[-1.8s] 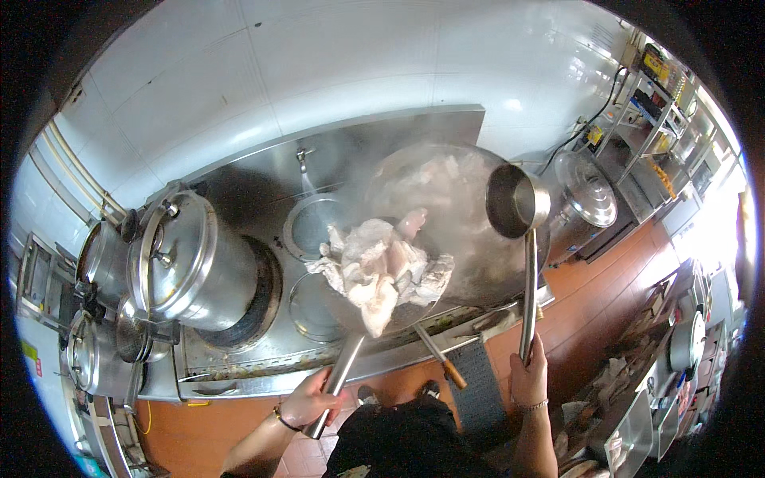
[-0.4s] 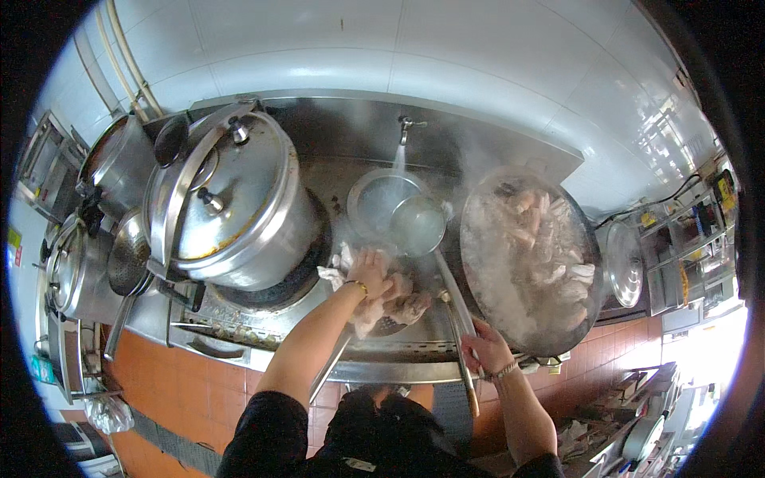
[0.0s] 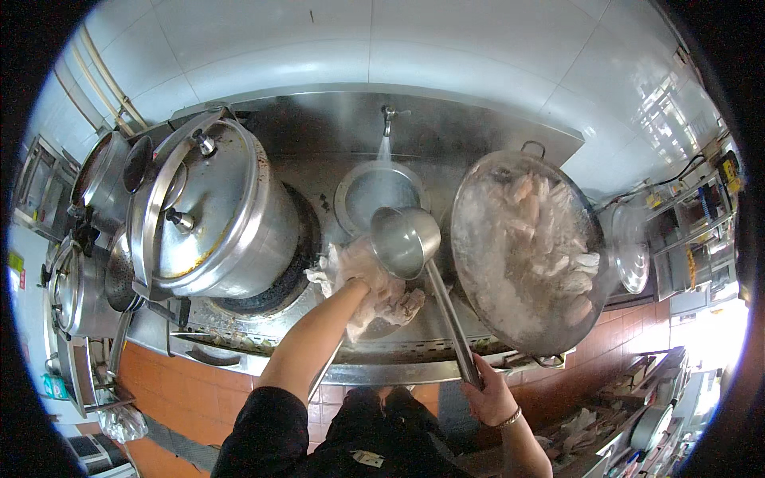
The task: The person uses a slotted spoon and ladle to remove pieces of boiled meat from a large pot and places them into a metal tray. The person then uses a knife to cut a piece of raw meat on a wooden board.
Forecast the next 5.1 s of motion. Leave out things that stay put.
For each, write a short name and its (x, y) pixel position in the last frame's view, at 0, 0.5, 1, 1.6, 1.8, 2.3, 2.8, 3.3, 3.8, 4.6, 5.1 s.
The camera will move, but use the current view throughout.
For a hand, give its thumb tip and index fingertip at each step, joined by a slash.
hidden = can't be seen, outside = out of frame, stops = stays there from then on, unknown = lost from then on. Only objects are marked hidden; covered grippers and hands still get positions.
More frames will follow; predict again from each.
long-handled steel ladle: (409, 249) (405, 236) (460, 183) (504, 191) (450, 179) (368, 203) (389, 253) (413, 299) (434, 286) (370, 217) (408, 251)
left hand: (380, 269)/(366, 246) (366, 268)/(359, 261) (392, 262)/(383, 248) (392, 227)/(390, 222) (383, 219)/(380, 221) (365, 294)/(326, 274) (373, 270)/(350, 254) (382, 309)/(347, 295) (415, 315)/(398, 293) (385, 305)/(384, 285) (409, 290)/(398, 270)
right hand: (462, 386)/(470, 357) (449, 396)/(462, 366) (472, 368)/(493, 336) (526, 360)/(539, 331) (480, 347)/(493, 314) (399, 263)/(399, 267) (467, 366)/(463, 347) (498, 419)/(493, 389) (522, 411)/(528, 375) (414, 264)/(413, 274) (505, 353)/(493, 335)

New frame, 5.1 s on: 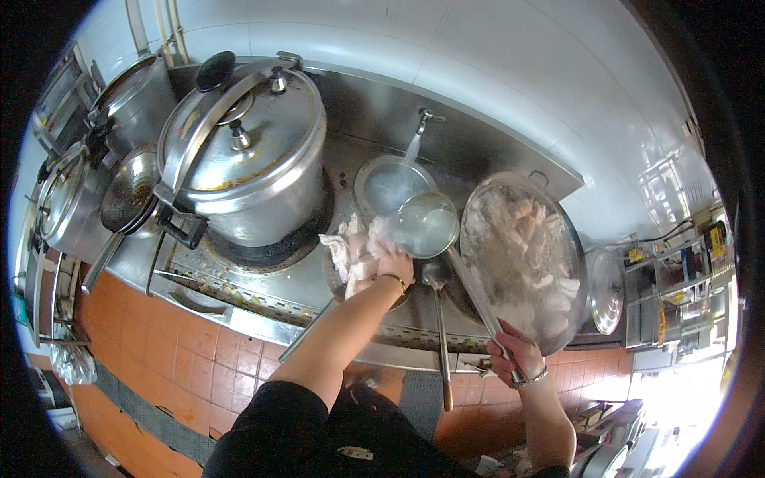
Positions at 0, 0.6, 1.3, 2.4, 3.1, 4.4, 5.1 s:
large slotted spoon: (337, 293) (337, 293) (337, 293) (330, 318) (566, 455) (601, 457) (514, 195)
long-handled steel ladle: (429, 228) (423, 241) (539, 261) (584, 360) (549, 453) outside (596, 248)
heap of boiled meat pieces: (362, 252) (362, 252) (362, 252) (362, 280) (593, 430) outside hidden
left hand: (408, 276)/(401, 256) (399, 288)/(399, 275) (363, 259)/(355, 234) (301, 347)/(301, 337) outside/(523, 453) (574, 464)/(575, 458) (472, 231)/(464, 205)
right hand: (500, 333)/(490, 318) (476, 389)/(488, 357) (499, 413)/(517, 389) (485, 455)/(500, 444) outside/(520, 469) outside (575, 333)/(588, 318)

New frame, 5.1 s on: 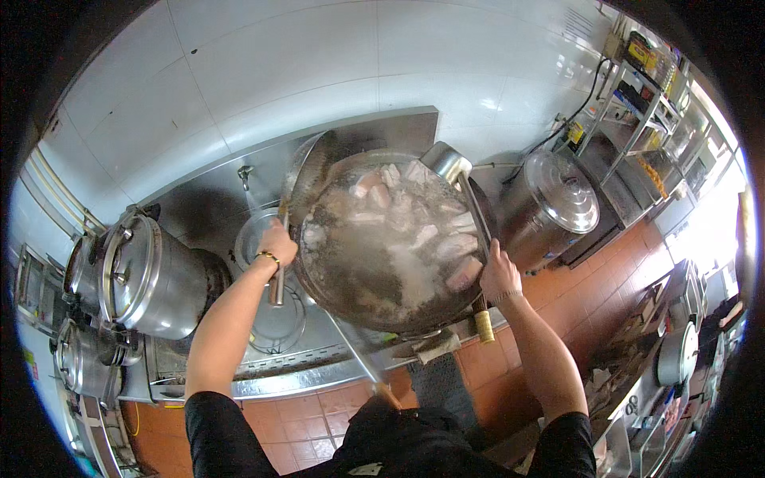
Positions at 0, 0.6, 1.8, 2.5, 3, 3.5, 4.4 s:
large slotted spoon: (299, 191) (320, 211) (349, 268) (352, 267) (354, 283) (369, 282) (371, 322)
long-handled steel ladle: (448, 165) (426, 161) (399, 195) (438, 202) (430, 211) (411, 217) (405, 237)
few boiled meat pieces: hidden hidden hidden (402, 242) (395, 254) (403, 251) (418, 304)
left hand: (289, 244)/(275, 227) (330, 279)/(308, 252) (338, 299)/(333, 306) (327, 304)/(323, 305) (308, 323)/(306, 319) (372, 313)/(368, 319) (369, 371)/(367, 372)
right hand: (490, 268)/(498, 242) (465, 237)/(473, 216) (453, 255)/(450, 247) (494, 279)/(491, 265) (490, 308)/(490, 288) (460, 322)/(462, 297) (494, 353)/(494, 317)

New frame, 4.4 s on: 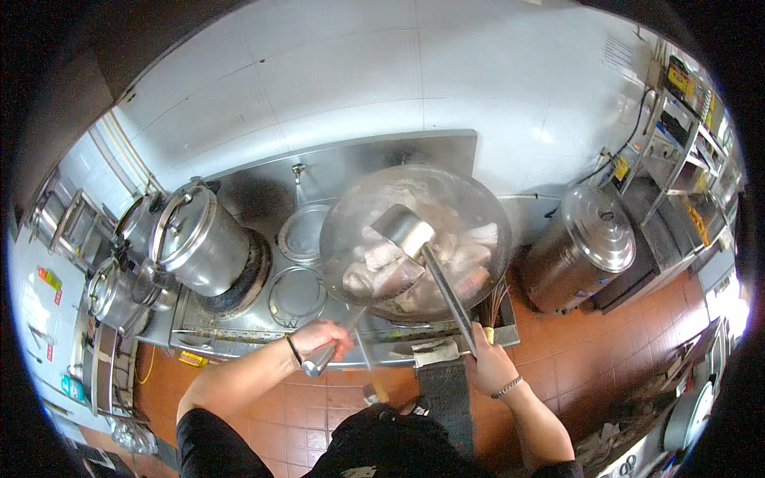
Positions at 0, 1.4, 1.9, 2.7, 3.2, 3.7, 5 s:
large slotted spoon: (366, 301) (289, 317) (282, 310) stops
long-handled steel ladle: (406, 232) (306, 226) (285, 235) (301, 228) (283, 227) (282, 252) (297, 241)
few boiled meat pieces: (382, 270) (283, 299) (279, 289) stops
left hand: (350, 340)/(350, 341) (281, 360)/(284, 356) (300, 302)/(297, 289) (290, 290)/(278, 287) (290, 296)/(285, 280) (296, 287)/(285, 281) (256, 323)/(253, 324)
right hand: (471, 357)/(479, 321) (326, 271)/(334, 262) (309, 291)/(312, 290) (318, 313)/(331, 292) (314, 269)/(306, 268) (306, 314)/(313, 312) (296, 368)/(315, 346)

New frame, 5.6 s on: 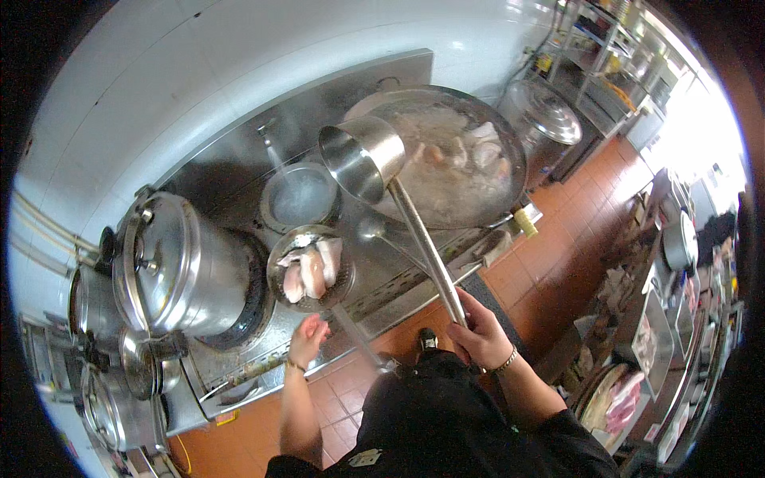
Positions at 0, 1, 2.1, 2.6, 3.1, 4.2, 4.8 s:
large slotted spoon: (323, 292) (359, 267) (660, 295) (596, 179) (355, 116) (417, 187) (386, 170)
long-handled steel ladle: (366, 163) (523, 179) (679, 370) (668, 232) (491, 92) (455, 117) (471, 107)
few boiled meat pieces: (311, 270) (381, 218) (649, 325) stops
left hand: (324, 324)/(320, 316) (377, 367)/(368, 344) (638, 321)/(643, 304) (595, 250)/(586, 235) (353, 175)/(337, 159) (432, 209)/(434, 216) (392, 220)/(388, 225)
right hand: (449, 329)/(449, 288) (535, 315)/(534, 292) (634, 407)/(637, 409) (651, 321)/(653, 308) (542, 173)/(540, 150) (505, 168)/(500, 150) (522, 164)/(514, 143)

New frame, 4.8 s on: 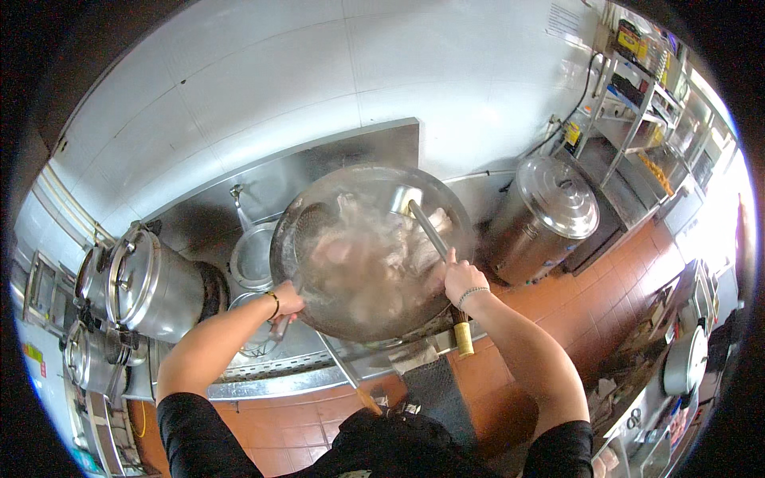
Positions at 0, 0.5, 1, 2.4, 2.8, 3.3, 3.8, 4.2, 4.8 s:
large slotted spoon: (313, 257) (352, 289) (368, 284) (336, 327) (247, 344) (141, 322) (182, 344) (191, 348) (168, 328)
long-handled steel ladle: (406, 202) (422, 190) (416, 171) (477, 218) (442, 219) (316, 232) (238, 245) (242, 264) (232, 271)
pile of boiled meat pieces: (347, 251) (358, 256) (367, 246) (342, 243) (308, 251) (247, 260) (247, 320) (253, 326) (249, 321)
left hand: (299, 307)/(294, 311) (327, 324)/(321, 328) (358, 322)/(356, 329) (353, 313)/(351, 320) (333, 358)/(328, 352) (251, 364)/(253, 350) (255, 393)/(254, 386) (253, 396)/(252, 390) (262, 304)/(243, 294)
right hand: (455, 278)/(457, 249) (469, 293)/(475, 261) (466, 289)/(474, 256) (504, 364)/(508, 337) (466, 369)/(474, 339) (332, 382)/(345, 357) (278, 325)/(285, 297) (266, 296)/(266, 301) (273, 332)/(278, 326)

